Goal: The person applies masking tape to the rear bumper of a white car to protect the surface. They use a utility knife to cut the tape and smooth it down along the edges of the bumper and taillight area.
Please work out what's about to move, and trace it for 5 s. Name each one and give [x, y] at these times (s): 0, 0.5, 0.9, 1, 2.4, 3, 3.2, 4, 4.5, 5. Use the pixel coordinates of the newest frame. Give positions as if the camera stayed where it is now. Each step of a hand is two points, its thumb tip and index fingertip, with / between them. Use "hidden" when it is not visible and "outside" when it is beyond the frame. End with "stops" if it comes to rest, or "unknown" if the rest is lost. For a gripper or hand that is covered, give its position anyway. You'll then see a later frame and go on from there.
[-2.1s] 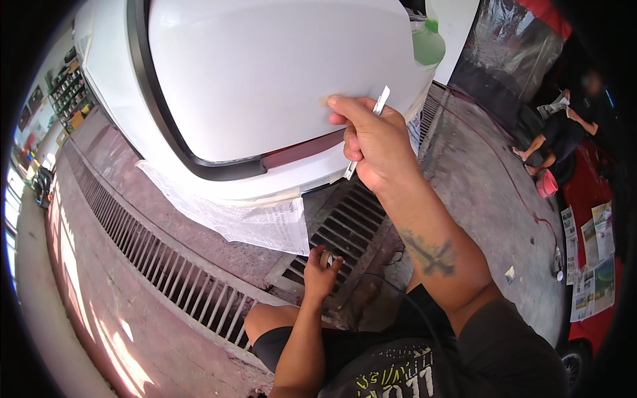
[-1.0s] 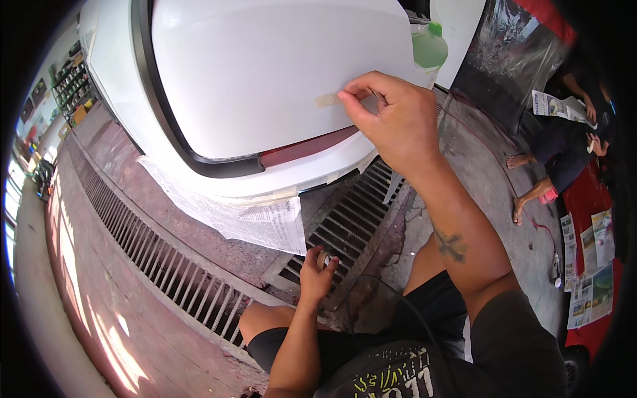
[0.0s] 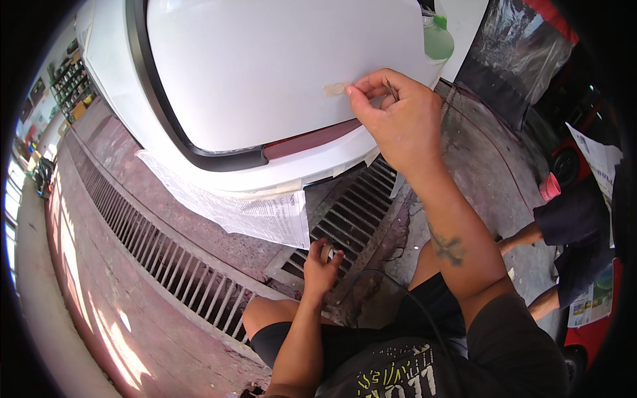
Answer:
metal utility knife: [392, 92] [395, 91] [385, 94] [389, 93] [385, 88] [390, 137] [376, 145] [341, 128] stops
right hand: [352, 93]/[359, 91] [347, 94]/[351, 97] [339, 98]/[345, 98] [342, 98]/[348, 97] [346, 95]/[352, 91] [382, 142]/[373, 122] [372, 149]/[363, 121] [343, 140]/[338, 116] [342, 138]/[335, 115] [346, 136]/[337, 115]

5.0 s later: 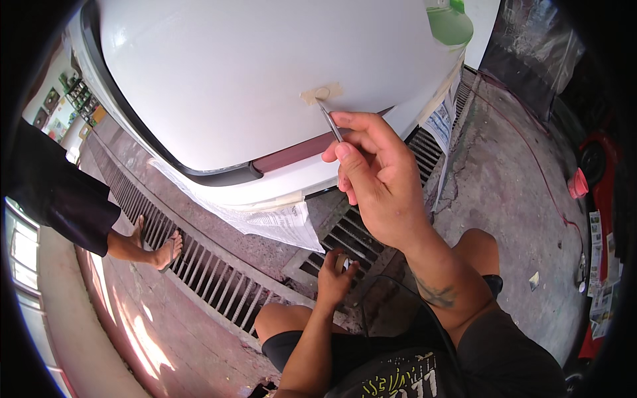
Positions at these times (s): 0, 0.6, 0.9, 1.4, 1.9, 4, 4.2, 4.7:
metal utility knife: [336, 132] [337, 132] [334, 139] [327, 148] [328, 142] [355, 130] [357, 128] [343, 109]
right hand: [340, 146]/[330, 121] [339, 144]/[332, 119] [335, 147]/[329, 121] [323, 150]/[321, 122] [326, 151]/[323, 123] [353, 137]/[344, 113] [362, 132]/[348, 111] [375, 128]/[356, 108]

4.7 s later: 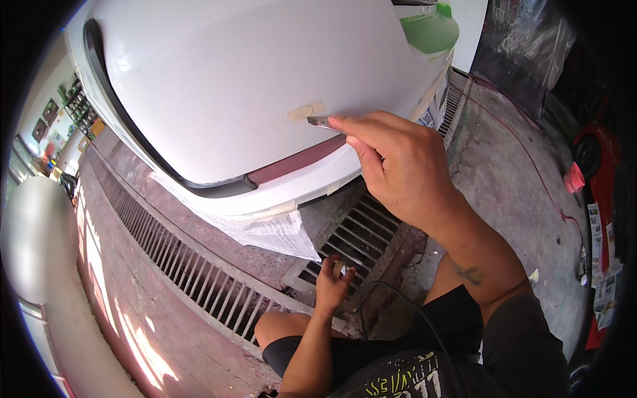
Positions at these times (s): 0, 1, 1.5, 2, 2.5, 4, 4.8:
metal utility knife: [326, 123] [328, 116] [326, 112] [326, 110] [333, 106] [300, 103] [305, 101]
right hand: [357, 139]/[338, 122] [374, 130]/[348, 112] [383, 119]/[351, 103] [385, 114]/[362, 99] [386, 110]/[375, 101] [344, 90]/[358, 82] [352, 88]/[331, 76]

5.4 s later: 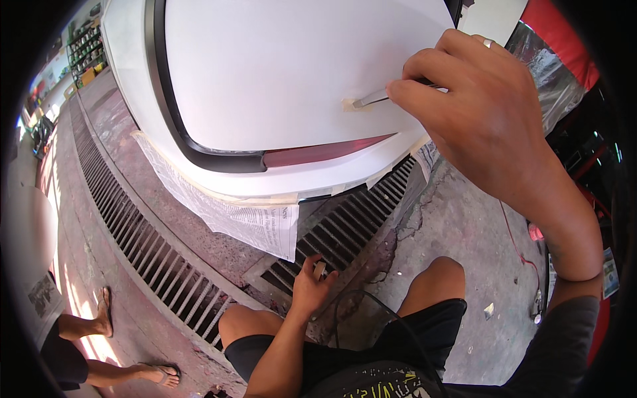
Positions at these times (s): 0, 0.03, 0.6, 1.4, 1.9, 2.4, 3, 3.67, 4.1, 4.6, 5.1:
metal utility knife: [378, 97] [379, 96] [389, 100] [390, 103] [391, 107] [391, 110] [391, 114] [392, 121] [386, 126] [383, 130] [375, 138]
right hand: [430, 101]/[413, 87] [430, 101]/[412, 88] [431, 110]/[419, 98] [422, 114]/[419, 101] [424, 118]/[424, 114] [420, 123]/[421, 116] [410, 130]/[413, 121] [405, 134]/[407, 126] [399, 140]/[402, 131] [391, 144]/[394, 134] [377, 153]/[381, 143]

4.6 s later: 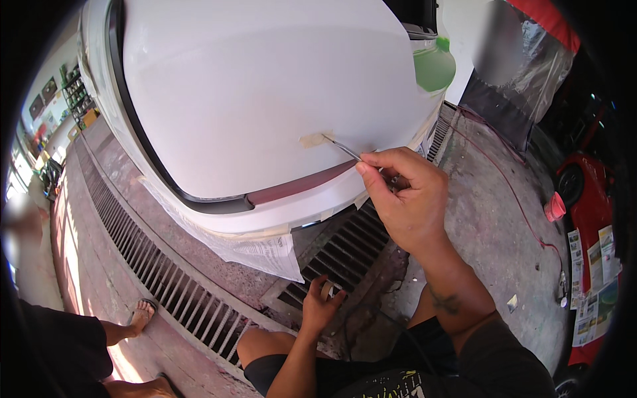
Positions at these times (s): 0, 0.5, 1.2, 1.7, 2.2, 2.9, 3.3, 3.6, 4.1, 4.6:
metal utility knife: [353, 154] [350, 162] [342, 166] [337, 168] [332, 172] [326, 185] [331, 195] [383, 253] [402, 255] [402, 251]
roll of masking tape: [327, 291] [329, 291] [329, 291] [330, 291] [330, 291] [329, 291] [328, 290] [337, 305] [375, 259] [380, 256]
left hand: [344, 293]/[325, 279] [345, 293]/[326, 279] [345, 293]/[326, 279] [346, 294]/[327, 279] [346, 295]/[327, 279] [346, 294]/[327, 278] [339, 287]/[327, 277] [316, 288]/[319, 290] [300, 208]/[293, 209] [283, 160]/[272, 157]
right hand: [363, 166]/[366, 156] [354, 176]/[356, 165] [342, 182]/[346, 172] [336, 184]/[339, 180] [331, 186]/[335, 182] [325, 190]/[328, 184] [337, 200]/[337, 191] [364, 268]/[367, 256] [383, 270]/[379, 267] [387, 265]/[386, 263]

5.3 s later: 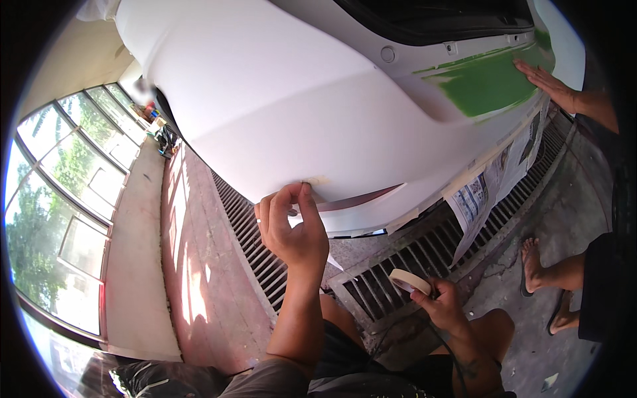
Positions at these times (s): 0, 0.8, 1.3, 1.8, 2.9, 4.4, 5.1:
roll of masking tape: [410, 284] [411, 283] [402, 301] [381, 347] hidden hidden hidden
short strip of masking tape: [313, 181] [352, 217] [356, 279] hidden hidden hidden hidden
left hand: [303, 186]/[299, 190] [346, 230]/[343, 233] [341, 289]/[329, 284] [284, 363]/[282, 359] outside unknown
right hand: [412, 294]/[416, 292] [412, 295]/[416, 291] [401, 308]/[406, 299] [382, 352]/[387, 352] unknown

